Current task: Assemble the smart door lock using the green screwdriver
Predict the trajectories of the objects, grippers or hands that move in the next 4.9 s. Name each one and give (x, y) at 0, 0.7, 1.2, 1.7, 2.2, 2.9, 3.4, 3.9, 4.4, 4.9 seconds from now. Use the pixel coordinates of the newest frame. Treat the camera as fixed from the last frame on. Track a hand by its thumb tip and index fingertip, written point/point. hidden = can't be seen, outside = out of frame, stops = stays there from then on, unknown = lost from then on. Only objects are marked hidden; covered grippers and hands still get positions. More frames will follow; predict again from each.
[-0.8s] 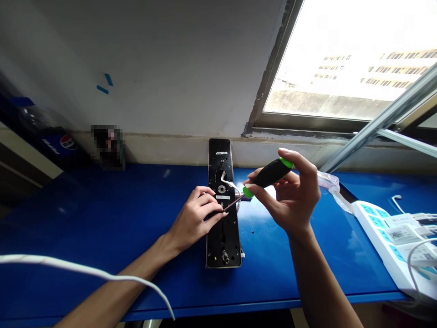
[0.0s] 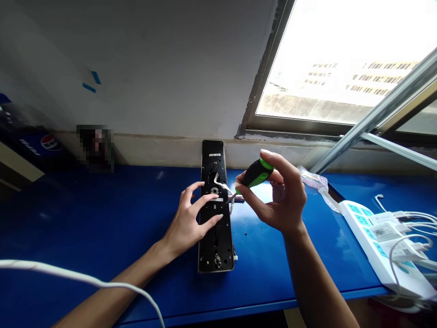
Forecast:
green and black screwdriver: (251, 178) (241, 185) (234, 191) (238, 197) (233, 191) (235, 189) (236, 192) (238, 196) (243, 187) (253, 201)
left hand: (217, 215)/(217, 197) (220, 220)/(218, 190) (218, 228)/(220, 197) (218, 230)/(221, 197) (218, 228)/(221, 197) (220, 228)/(222, 210) (221, 229)/(222, 210) (222, 229)/(222, 209) (222, 227)/(223, 209) (231, 233)/(238, 219)
right hand: (239, 191)/(262, 153) (240, 187)/(241, 162) (246, 191)/(234, 169) (239, 201)/(238, 176) (243, 194)/(232, 165) (236, 200)/(232, 163) (241, 198)/(239, 169) (227, 204)/(228, 175) (233, 200)/(241, 166) (246, 204)/(243, 183)

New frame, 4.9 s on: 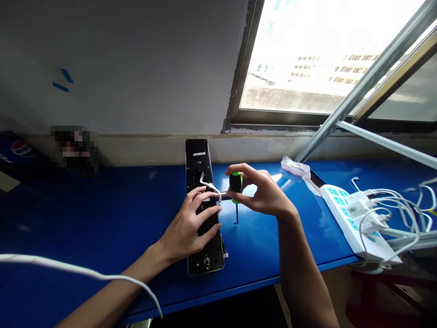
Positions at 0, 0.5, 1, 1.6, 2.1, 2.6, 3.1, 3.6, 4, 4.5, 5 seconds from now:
green and black screwdriver: (236, 190) (235, 187) (207, 158) (205, 158) (208, 156) (203, 158) (197, 160) (194, 154) (186, 161) (188, 161) (182, 158)
small black screw: (236, 224) (234, 223) (203, 205) (201, 205) (200, 206) (198, 206) (194, 203) hidden hidden hidden hidden
left hand: (218, 223)/(224, 209) (215, 221)/(222, 208) (202, 209)/(205, 203) (200, 206)/(202, 202) (203, 208)/(197, 209) (202, 207)/(193, 210) (199, 203)/(191, 207) (195, 199)/(190, 183) stops
right hand: (230, 194)/(225, 175) (229, 191)/(226, 170) (199, 167)/(197, 135) (198, 171)/(198, 135) (200, 169)/(203, 131) (196, 171)/(199, 134) (192, 179)/(184, 137) (196, 169)/(185, 128) (186, 175)/(173, 139) (191, 163)/(176, 139) (192, 158)/(172, 131)

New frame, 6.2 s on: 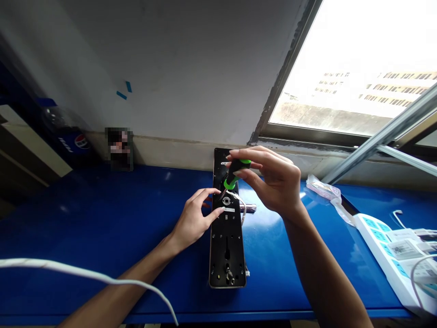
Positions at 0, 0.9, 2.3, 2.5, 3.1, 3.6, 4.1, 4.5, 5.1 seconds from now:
green and black screwdriver: (234, 174) (234, 176) (231, 175) (232, 173) (255, 208) (249, 224) (247, 220) stops
left hand: (223, 208)/(223, 193) (223, 207)/(223, 194) (223, 207)/(222, 193) (223, 207)/(222, 192) (244, 224)/(247, 200) (244, 222)/(245, 198) (228, 203)/(231, 189) (205, 192)/(198, 203) (218, 198)/(204, 211)
right hand: (236, 175)/(231, 153) (237, 175)/(231, 153) (231, 179)/(220, 154) (227, 183)/(223, 153) (263, 212)/(248, 208) (252, 238)/(242, 226) (256, 213)/(249, 203) (252, 185)/(257, 196) (244, 198)/(259, 213)

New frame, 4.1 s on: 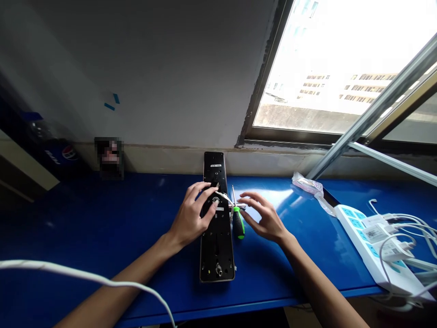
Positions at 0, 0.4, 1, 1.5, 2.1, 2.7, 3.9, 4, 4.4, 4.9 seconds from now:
left hand: (216, 203)/(219, 189) (195, 194)/(188, 206) (207, 199)/(194, 213) (210, 201)/(197, 216) (209, 200)/(207, 201) (209, 201)/(208, 201) (207, 200)/(207, 199) (207, 200)/(207, 199) (208, 200)/(207, 199) (211, 203)/(210, 203)
right hand: (243, 211)/(237, 202) (238, 185)/(244, 195) (232, 198)/(246, 211) (235, 197)/(247, 208) (233, 200)/(244, 212) (232, 199)/(242, 212) (229, 203)/(228, 194) (228, 202)/(228, 195) (236, 214)/(233, 215) (231, 226)/(229, 224)

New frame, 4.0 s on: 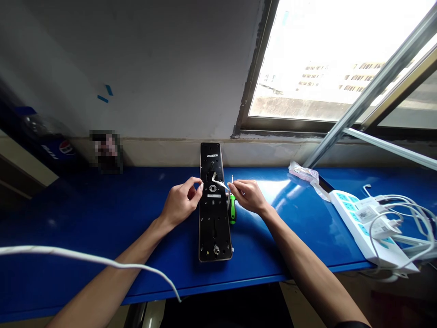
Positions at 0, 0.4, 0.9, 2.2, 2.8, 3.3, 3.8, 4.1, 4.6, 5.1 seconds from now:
green and black screwdriver: (232, 206) (233, 205) (232, 207) (277, 165) (258, 186) (251, 200) (258, 212) (257, 225) (263, 219) (257, 216)
black smart door lock panel: (214, 201) (214, 201) (214, 201) (218, 194) stops
left hand: (204, 187)/(204, 187) (205, 188)/(205, 188) (208, 190)/(208, 191) (220, 198)/(212, 177) (236, 249)/(242, 230) (234, 248)/(238, 233) (233, 247)/(238, 235) (232, 249)/(238, 233) (231, 250)/(238, 232) (230, 254)/(239, 234)
right hand: (226, 191)/(225, 184) (233, 201)/(230, 202) (228, 212)/(227, 211) (274, 162)/(285, 156) (251, 176)/(258, 166) (234, 201)/(247, 184) (241, 205)/(258, 203) (245, 233)/(240, 226) (249, 218)/(234, 207) (249, 221)/(231, 203)

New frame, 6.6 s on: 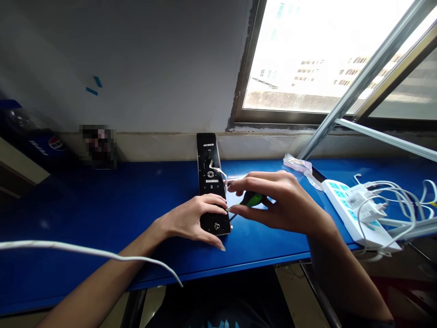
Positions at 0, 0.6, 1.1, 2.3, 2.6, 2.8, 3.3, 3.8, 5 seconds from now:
green and black screwdriver: (249, 200) (249, 200) (251, 196) (286, 181) (289, 176) (281, 175) (221, 201) (211, 218) (216, 206)
left hand: (221, 253)/(234, 219) (220, 251)/(233, 218) (224, 242)/(233, 216) (246, 199)/(246, 203) (242, 197)/(244, 199) (217, 196)/(227, 196) (192, 225)/(209, 221) (195, 233)/(207, 227) (196, 225)/(208, 221)
right hand: (237, 206)/(228, 193) (240, 207)/(231, 194) (248, 204)/(235, 186) (282, 186)/(276, 165) (281, 182)/(285, 159) (268, 184)/(281, 160) (213, 208)/(212, 192) (204, 222)/(187, 220) (212, 212)/(197, 202)

